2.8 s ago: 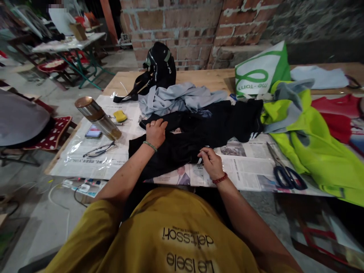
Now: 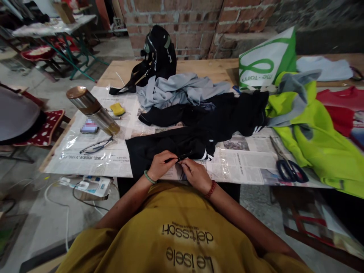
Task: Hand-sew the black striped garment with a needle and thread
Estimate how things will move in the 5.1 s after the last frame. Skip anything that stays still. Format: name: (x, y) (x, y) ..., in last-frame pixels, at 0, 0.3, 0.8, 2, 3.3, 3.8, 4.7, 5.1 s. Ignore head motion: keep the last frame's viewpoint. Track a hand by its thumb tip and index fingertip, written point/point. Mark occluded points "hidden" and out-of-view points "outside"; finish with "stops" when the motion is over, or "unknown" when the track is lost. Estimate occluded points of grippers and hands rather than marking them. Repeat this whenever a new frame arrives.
sewing needle with thread: (179, 160) (179, 160) (180, 160) (179, 150) (181, 155) (183, 151) (183, 143) (185, 128)
right hand: (183, 165)/(179, 165) (182, 164)/(179, 166) (183, 164)/(180, 166) (183, 150)/(181, 151) (181, 152)/(182, 152) (185, 146)/(186, 148) (186, 133)/(187, 136) (186, 129)/(182, 128)

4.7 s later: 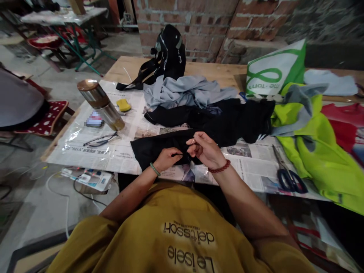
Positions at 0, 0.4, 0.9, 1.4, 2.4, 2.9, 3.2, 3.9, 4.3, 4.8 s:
black garment with white stripes: (198, 131) (192, 138) (197, 139) stops
sewing needle with thread: (189, 145) (193, 130) (218, 99) (203, 120) (183, 150) (184, 153) (183, 151) (181, 149) (182, 153) (181, 153)
right hand: (193, 135)/(194, 138) (193, 131)/(189, 130) (218, 100)/(212, 94) (203, 114)/(199, 113) (189, 151)/(181, 151) (185, 148)/(185, 142) (183, 145)/(184, 149) (184, 146)/(181, 149) (182, 161)/(180, 156) (182, 156)/(180, 156)

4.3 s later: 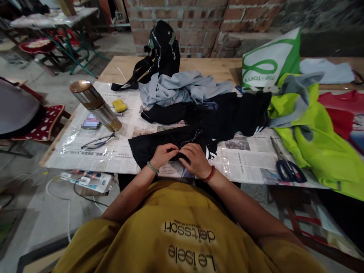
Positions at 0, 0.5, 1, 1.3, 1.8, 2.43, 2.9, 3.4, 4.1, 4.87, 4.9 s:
right hand: (181, 158)/(178, 153) (180, 153)/(178, 153) (183, 150)/(181, 151) (180, 151)/(179, 153) (181, 149)/(180, 152) (176, 157)/(175, 151) (181, 151)/(178, 151) stops

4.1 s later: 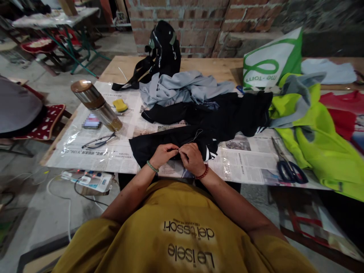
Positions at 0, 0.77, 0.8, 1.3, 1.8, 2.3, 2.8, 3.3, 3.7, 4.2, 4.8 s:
sewing needle with thread: (179, 149) (178, 148) (178, 148) (182, 144) (180, 143) (191, 127) (209, 104) (224, 89) (208, 113) (193, 141) (191, 142)
left hand: (179, 151)/(180, 150) (177, 150)/(178, 152) (177, 150)/(178, 152) (178, 150)/(178, 153) (179, 150)/(178, 153) (179, 151)/(178, 153) (179, 151)/(178, 153) (179, 151)/(178, 153) (179, 150)/(178, 153) (179, 150)/(179, 153) (168, 156)/(172, 155)
right hand: (181, 152)/(178, 152) (181, 149)/(178, 150) (181, 149)/(178, 150) (186, 144)/(185, 143) (184, 136)/(185, 134) (193, 129)/(188, 129) (211, 102)/(205, 101) (230, 85)/(221, 82) (210, 112)/(202, 109) (195, 144)/(191, 142) (194, 145)/(190, 143)

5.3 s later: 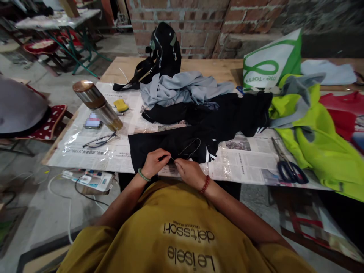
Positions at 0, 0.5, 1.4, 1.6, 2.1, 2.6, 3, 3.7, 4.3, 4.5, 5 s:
sewing needle with thread: (174, 160) (173, 158) (174, 158) (172, 154) (175, 148) (175, 155) (175, 156) (180, 153) (179, 154) (182, 152) (189, 146)
left hand: (170, 156)/(172, 156) (170, 157)/(171, 157) (172, 159)/(175, 160) (171, 158)/(175, 160) (173, 160)/(176, 160) (173, 161)/(176, 160) (175, 159)/(175, 162) (177, 155)/(178, 157) (178, 158)/(178, 160) stops
right hand: (177, 165)/(174, 166) (175, 162)/(173, 163) (177, 160)/(174, 157) (175, 159)/(173, 156) (178, 146)/(174, 145) (175, 154)/(173, 152) (176, 158)/(175, 155) (182, 152)/(181, 153) (181, 154)/(179, 153) (184, 151)/(182, 151) (191, 144)/(189, 146)

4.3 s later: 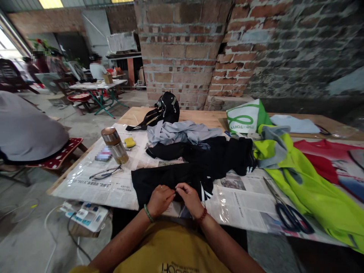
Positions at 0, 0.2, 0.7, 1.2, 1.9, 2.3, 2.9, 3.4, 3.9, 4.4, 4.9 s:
sewing needle with thread: (176, 189) (178, 187) (184, 181) (180, 179) (214, 150) (193, 167) (194, 176) (192, 176) (191, 178) (183, 182) (180, 184)
left hand: (174, 194)/(174, 195) (176, 193)/(176, 196) (176, 195)/(175, 198) (174, 194)/(174, 197) (175, 194)/(176, 196) (173, 192)/(175, 192) (158, 187)/(164, 186) (147, 177)/(152, 173) (174, 185)/(177, 185) (174, 190)/(176, 191) (175, 191)/(177, 191)
right hand: (177, 189)/(175, 188) (180, 186)/(178, 186) (186, 179)/(185, 181) (182, 180)/(178, 180) (217, 151)/(211, 148) (195, 169)/(190, 168) (195, 176)/(193, 175) (195, 177)/(191, 176) (193, 178)/(190, 177) (187, 184)/(180, 183) (184, 186)/(177, 185)

